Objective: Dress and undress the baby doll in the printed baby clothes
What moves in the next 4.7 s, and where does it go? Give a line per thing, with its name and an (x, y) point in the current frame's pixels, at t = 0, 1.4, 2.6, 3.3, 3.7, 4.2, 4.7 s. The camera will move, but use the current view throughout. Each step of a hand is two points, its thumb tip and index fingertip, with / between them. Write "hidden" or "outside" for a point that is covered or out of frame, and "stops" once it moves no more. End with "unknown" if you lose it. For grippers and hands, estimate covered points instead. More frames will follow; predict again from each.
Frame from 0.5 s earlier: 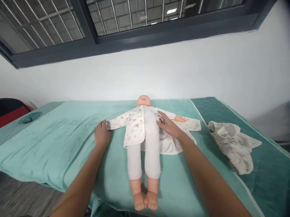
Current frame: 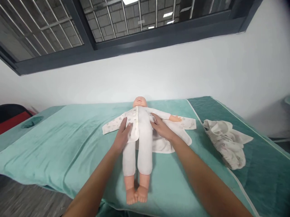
white printed baby shirt: (134, 124) (152, 131) (145, 122) (142, 123) (141, 124) (140, 125) (139, 126)
left hand: (129, 124)/(127, 119) (160, 114)/(164, 112) unknown
right hand: (150, 122)/(151, 113) (171, 118)/(176, 120) (150, 124)/(147, 119) (148, 136)/(152, 135) (145, 135)/(142, 124) (148, 134)/(147, 128) (157, 143)/(157, 141)

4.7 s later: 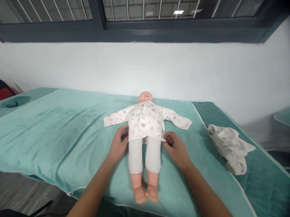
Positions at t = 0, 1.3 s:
left hand: (130, 136)/(129, 127) (120, 141)/(121, 135)
right hand: (164, 141)/(165, 139) (183, 129)/(183, 127)

